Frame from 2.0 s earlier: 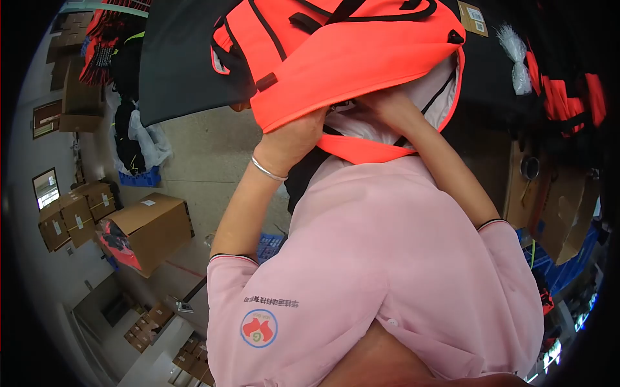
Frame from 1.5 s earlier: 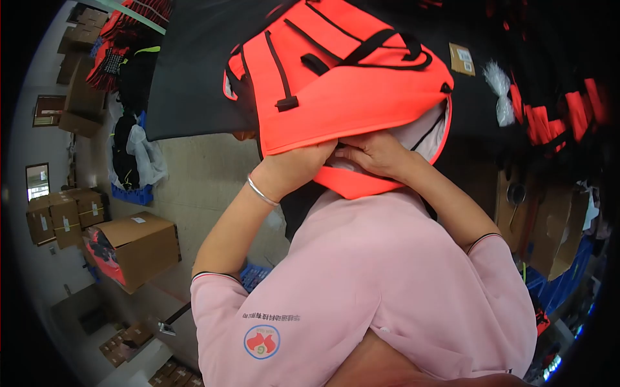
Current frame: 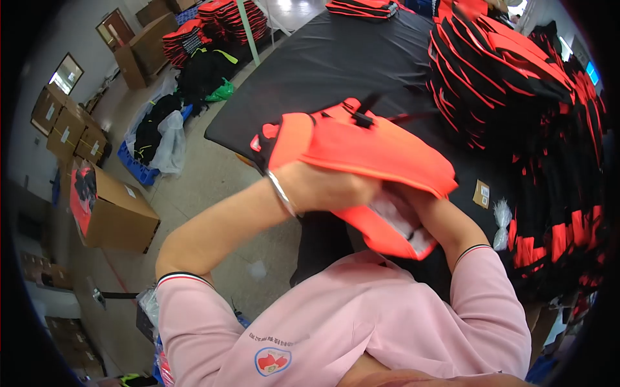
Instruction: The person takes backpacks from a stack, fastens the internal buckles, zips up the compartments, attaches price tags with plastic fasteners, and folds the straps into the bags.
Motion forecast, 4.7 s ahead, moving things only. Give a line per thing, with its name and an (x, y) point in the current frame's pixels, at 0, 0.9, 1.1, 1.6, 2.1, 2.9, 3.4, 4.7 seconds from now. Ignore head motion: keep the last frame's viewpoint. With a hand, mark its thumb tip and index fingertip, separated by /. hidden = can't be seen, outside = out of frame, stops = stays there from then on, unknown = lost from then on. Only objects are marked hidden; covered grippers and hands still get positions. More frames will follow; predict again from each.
neon orange and black backpack: (358, 160) (384, 146) (387, 159) (390, 168) (385, 178) (442, 98) (476, 157) (332, 126)
left hand: (356, 179)/(373, 170) (351, 290)/(365, 275) (382, 204)/(400, 168) (416, 172)/(424, 123) (370, 140)/(382, 125) (317, 18)/(313, 21) (463, 55)/(464, 1) outside
right hand: (381, 117)/(369, 113) (412, 135)/(400, 134) (407, 160)/(395, 158) (499, 167)/(489, 160) (407, 143)/(411, 137) (556, 104)/(561, 103) (521, 57)/(524, 42) (374, 163)/(371, 162)

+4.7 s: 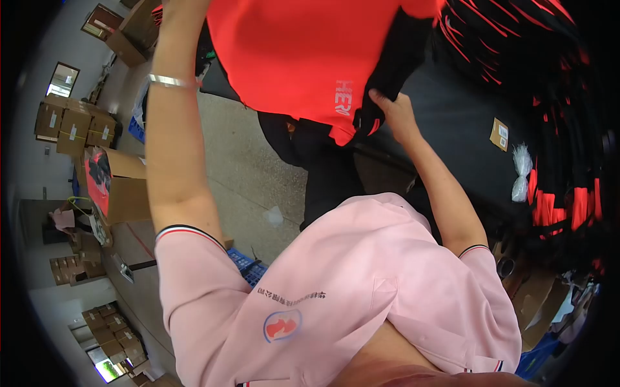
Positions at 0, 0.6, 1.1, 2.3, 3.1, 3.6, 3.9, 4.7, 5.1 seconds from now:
neon orange and black backpack: (310, 53) (333, 43) (353, 48) (367, 71) (373, 61) (359, 65) (369, 74) stops
left hand: outside (304, 165)/(302, 159) (422, 135)/(420, 167) (379, 138)/(376, 136) (424, 102)/(416, 100) (379, 100)/(375, 103) (377, 87)/(376, 96) (392, 88)/(385, 91) (394, 97)/(387, 99)
right hand: (373, 92)/(371, 93) (373, 148)/(372, 137) (446, 152)/(454, 136) (433, 74)/(413, 80) (407, 116)/(393, 123) (402, 118)/(399, 113) (426, 134)/(425, 117) (414, 119)/(422, 109) (393, 115)/(412, 99)

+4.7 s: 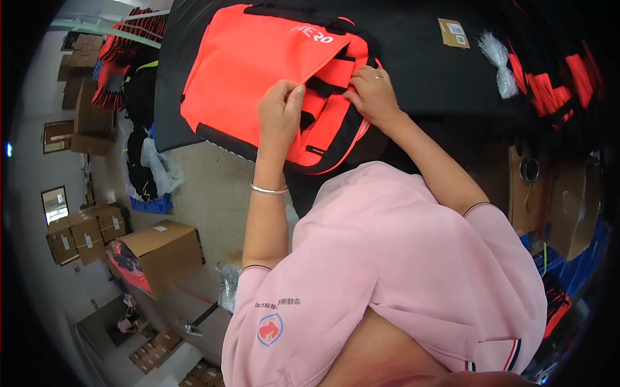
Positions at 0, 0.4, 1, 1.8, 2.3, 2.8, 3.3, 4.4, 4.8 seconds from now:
neon orange and black backpack: (276, 82) (275, 87) (275, 80) (273, 96) (273, 102) (270, 106) (267, 100) (226, 20) (253, 1)
left hand: (303, 88)/(300, 93) (310, 94)/(306, 99) (314, 93)/(309, 99) (318, 106)/(314, 102) (322, 101)/(315, 81) (323, 156)/(326, 138) (318, 159)/(320, 138) outside outside
right hand: (350, 94)/(353, 79) (326, 103)/(336, 76) (301, 98)/(295, 78) (299, 109)/(285, 92) (356, 141)/(351, 121) (339, 151)/(345, 146) (332, 106)/(339, 101) outside outside

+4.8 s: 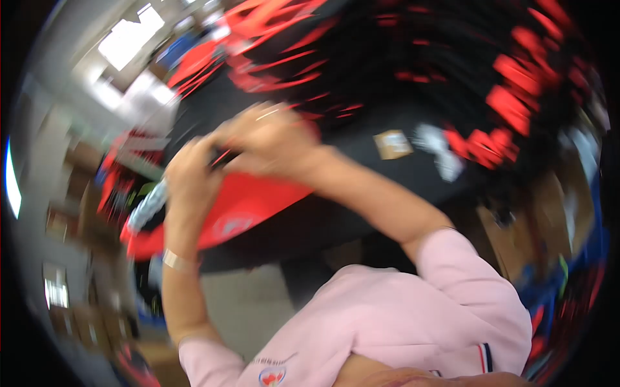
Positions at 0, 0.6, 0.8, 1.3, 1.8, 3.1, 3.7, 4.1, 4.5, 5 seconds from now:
neon orange and black backpack: (232, 198) (244, 172) (241, 152) (242, 196) (226, 203) (273, 212) (263, 228) (266, 194) (272, 192) (272, 192)
left hand: (222, 165)/(217, 140) (208, 151)/(194, 145) (123, 169)/(120, 161) (139, 208)/(81, 157) (131, 180)/(122, 187) (285, 270)/(290, 265) (217, 285)/(211, 278) (195, 232)/(188, 229) (296, 207)/(290, 193) (389, 161)/(392, 163)
right hand: (234, 164)/(223, 139) (319, 74)/(325, 74) outside/(324, 8) (133, 72)/(160, 67) (272, 77)/(281, 72) (327, 224)/(322, 218) (299, 282)/(295, 278) (363, 175)/(360, 172) (396, 148)/(410, 132) (401, 172)/(409, 152)

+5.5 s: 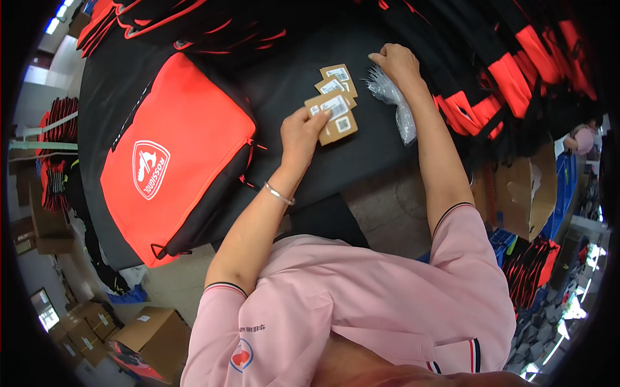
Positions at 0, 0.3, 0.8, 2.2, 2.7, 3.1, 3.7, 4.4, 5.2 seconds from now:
neon orange and black backpack: (179, 160) (179, 160) (179, 160) (179, 160) (179, 160) (179, 160) (176, 160) (191, 175) (189, 183)
brown cardboard price tag: (334, 116) (311, 88) (331, 90) (250, 224) (267, 238) (276, 238) (304, 194) (276, 233) (278, 236)
thin clear plastic fastener: hidden hidden (364, 62) (248, 212) (261, 222) (271, 218) (320, 167) (269, 203) (272, 204)
left hand: (328, 112)/(327, 118) (305, 80)/(303, 89) (404, 124)/(402, 116) (236, 223)/(243, 215) (259, 224)/(260, 221) (271, 222)/(268, 218) (257, 145)/(256, 126) (250, 178)/(253, 177) (274, 188)/(273, 182)
right hand: (377, 55)/(384, 53) (375, 52)/(380, 53) (367, 61)/(367, 66) (255, 213)/(251, 210) (265, 222)/(259, 217) (273, 213)/(264, 221) (315, 180)/(312, 189) (272, 214)/(275, 224) (275, 218)/(277, 228)

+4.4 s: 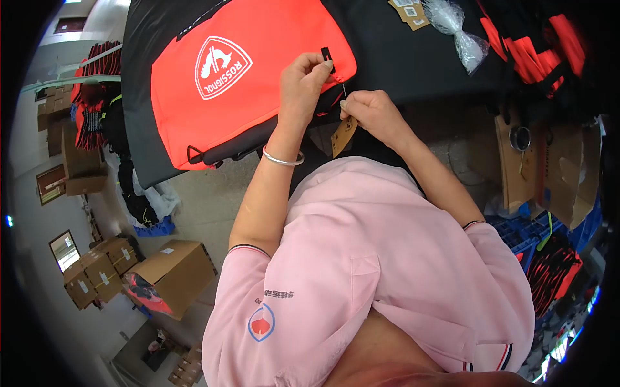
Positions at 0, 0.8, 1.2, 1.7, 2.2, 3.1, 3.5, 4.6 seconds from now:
brown cardboard price tag: (343, 135) (344, 138) (340, 133) (333, 130) (335, 124) (336, 114) (341, 99) (362, 86)
thin clear plastic fastener: (344, 92) (348, 94) (347, 88) (343, 85) (344, 82) (345, 78) (355, 82) (358, 72)
left hand: (329, 60)/(331, 61) (355, 71)/(354, 67) (341, 64)/(338, 54) (343, 64)/(338, 58) (343, 66)/(338, 64) (343, 71)/(338, 72) (340, 72)/(344, 79) (353, 82)/(354, 79)
right hand: (346, 104)/(347, 118) (349, 108)/(349, 123) (347, 100)/(347, 115) (341, 95)/(341, 110) (346, 89)/(344, 104) (346, 84)/(341, 96) (371, 74)/(365, 73) (369, 71)/(364, 70)

